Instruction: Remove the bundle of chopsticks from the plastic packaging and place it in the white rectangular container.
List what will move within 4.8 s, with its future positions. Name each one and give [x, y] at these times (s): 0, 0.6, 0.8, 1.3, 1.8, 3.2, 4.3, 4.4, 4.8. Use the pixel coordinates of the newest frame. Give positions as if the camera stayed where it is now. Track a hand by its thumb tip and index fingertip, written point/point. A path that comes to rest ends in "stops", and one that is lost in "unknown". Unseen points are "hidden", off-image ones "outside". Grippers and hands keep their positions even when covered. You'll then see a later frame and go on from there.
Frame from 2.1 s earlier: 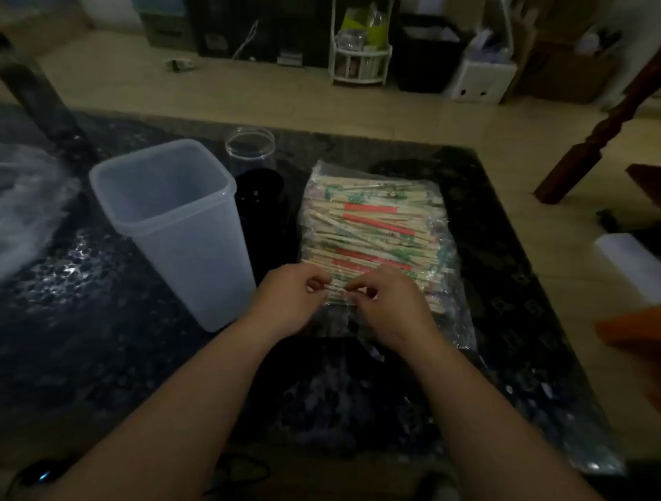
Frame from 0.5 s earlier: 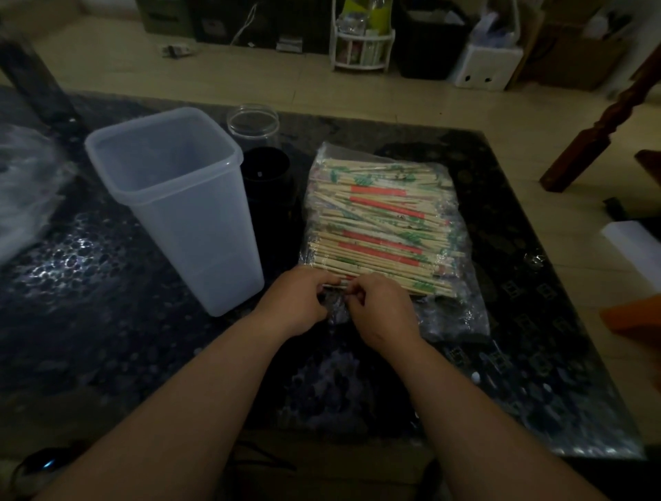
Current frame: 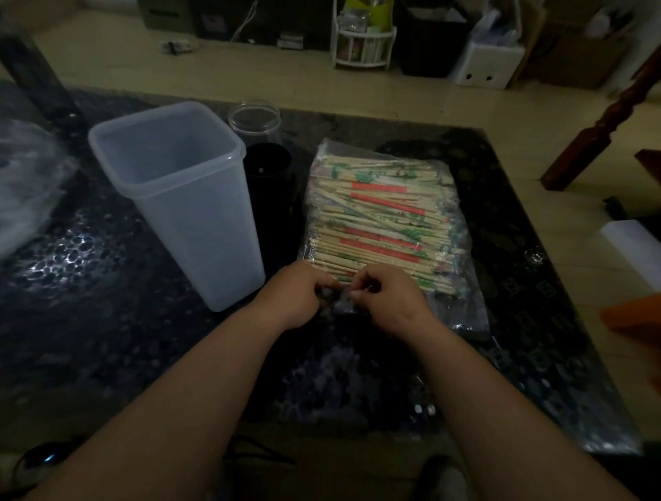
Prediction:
translucent white rectangular container: [188, 202] [188, 202] [188, 202] [188, 202] [188, 202] [188, 202] [188, 202] [188, 202] [218, 213]
left hand: [325, 299]/[346, 285] [320, 299]/[340, 283] [316, 294]/[341, 281] [339, 326]/[345, 293] [344, 286]/[335, 290] [339, 268]/[339, 263] [205, 208]/[72, 154] [213, 206]/[67, 156] [263, 226]/[145, 136]
right hand: [350, 294]/[353, 295] [350, 342]/[340, 345] [355, 348]/[336, 349] [365, 357]/[343, 325] [349, 357]/[350, 288] [389, 294]/[375, 275] [370, 292]/[367, 267] [369, 291]/[371, 263] [373, 292]/[363, 275]

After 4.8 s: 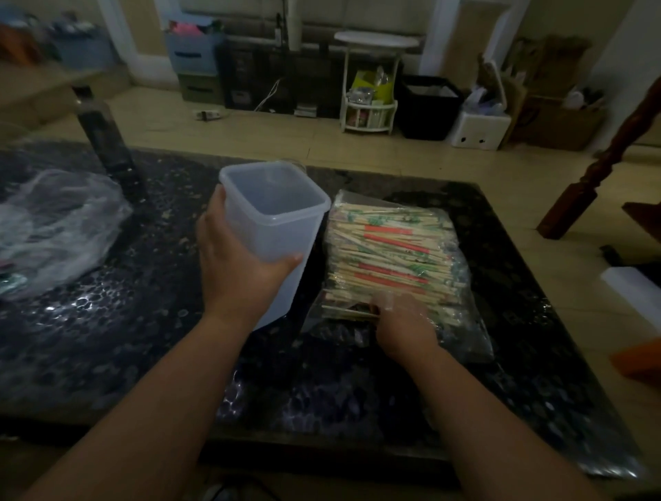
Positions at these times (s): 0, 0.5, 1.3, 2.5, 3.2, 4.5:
translucent white rectangular container: [264, 243] [290, 251] [288, 260] stops
bunch of wrapped chopsticks: hidden [417, 330] [479, 259] [332, 275] stops
left hand: [299, 254]/[220, 185] [327, 271]/[266, 181] [344, 288]/[303, 200] [326, 289]/[299, 197] stops
right hand: [385, 318]/[376, 303] [384, 323]/[370, 306] [455, 221]/[441, 233] [392, 301]/[391, 304] [386, 321]/[382, 301] [382, 326]/[376, 304]

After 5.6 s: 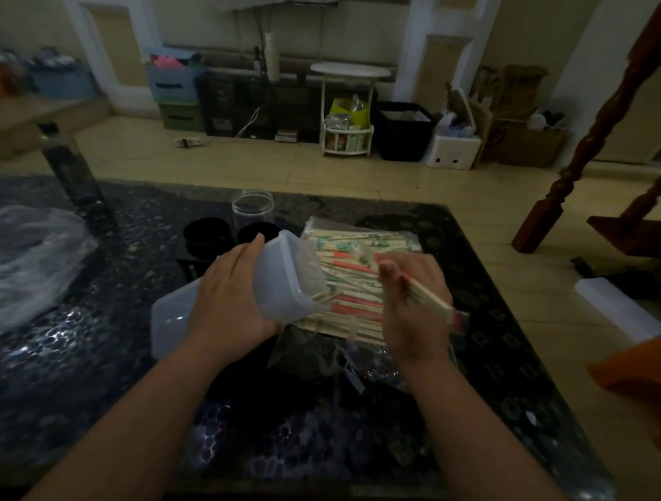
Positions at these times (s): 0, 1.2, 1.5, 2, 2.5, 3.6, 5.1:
bunch of wrapped chopsticks: [408, 284] [324, 300] [297, 306] [289, 305] hidden hidden hidden
right hand: [388, 254]/[374, 262] [358, 274]/[360, 282] [350, 298]/[344, 303] [367, 374]/[369, 376] [354, 350]/[352, 334] [361, 348]/[353, 333] [330, 350]/[345, 334]

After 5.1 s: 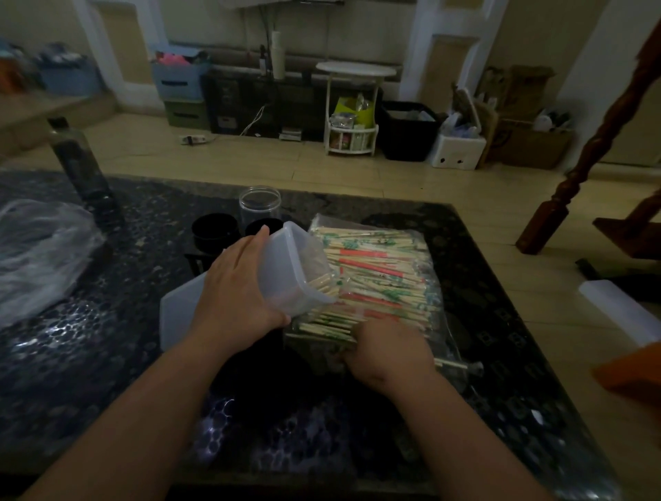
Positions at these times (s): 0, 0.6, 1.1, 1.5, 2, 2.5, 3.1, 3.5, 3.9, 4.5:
bunch of wrapped chopsticks: [387, 347] [388, 307] [387, 294] [437, 275] [342, 289] [303, 299] hidden hidden hidden hidden
right hand: [337, 346]/[352, 331] [357, 297]/[378, 299] [369, 287]/[376, 288] [407, 237]/[391, 255] [350, 274]/[354, 274] [368, 285]/[360, 280] [350, 343]/[358, 340] [350, 326]/[339, 318] [360, 346]/[360, 312] [362, 345]/[356, 316]

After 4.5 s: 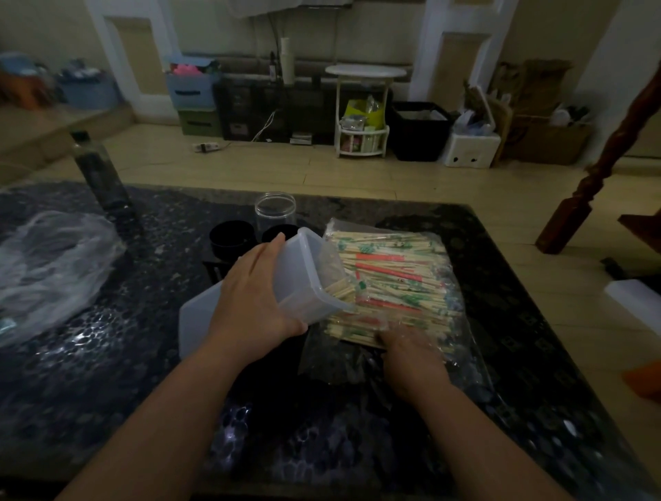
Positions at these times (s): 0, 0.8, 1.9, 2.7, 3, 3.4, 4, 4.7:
bunch of wrapped chopsticks: hidden [392, 348] [439, 356] [450, 273] [455, 268] [427, 273] [325, 299] hidden
right hand: [382, 352]/[375, 322] [376, 352]/[373, 328] [382, 350]/[397, 340] [437, 244]/[427, 266] [446, 236]/[420, 258] [414, 245]/[404, 263] [383, 276]/[384, 282] [369, 362]/[377, 359]

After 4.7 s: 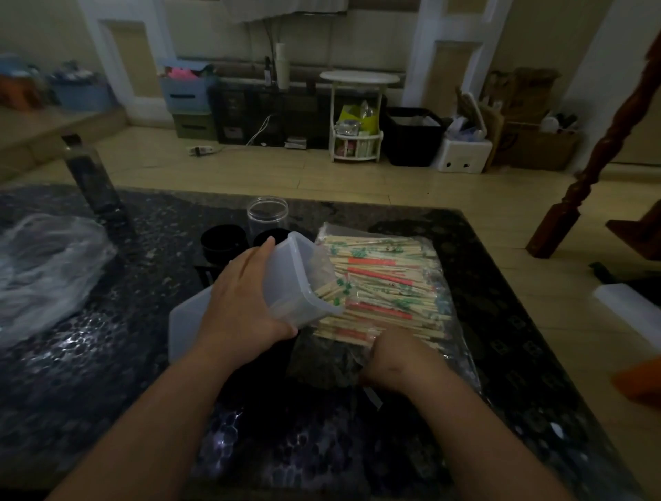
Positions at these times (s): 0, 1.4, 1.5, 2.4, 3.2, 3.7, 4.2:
bunch of wrapped chopsticks with a red wrapper: hidden [389, 360] [389, 362] [388, 358] [391, 320] [426, 285] [399, 281]
right hand: [360, 366]/[368, 363] [367, 356]/[370, 334] [365, 358]/[370, 338] [366, 358]/[361, 342] [352, 303]/[371, 318] [404, 249]/[389, 264] [379, 261]/[372, 277]

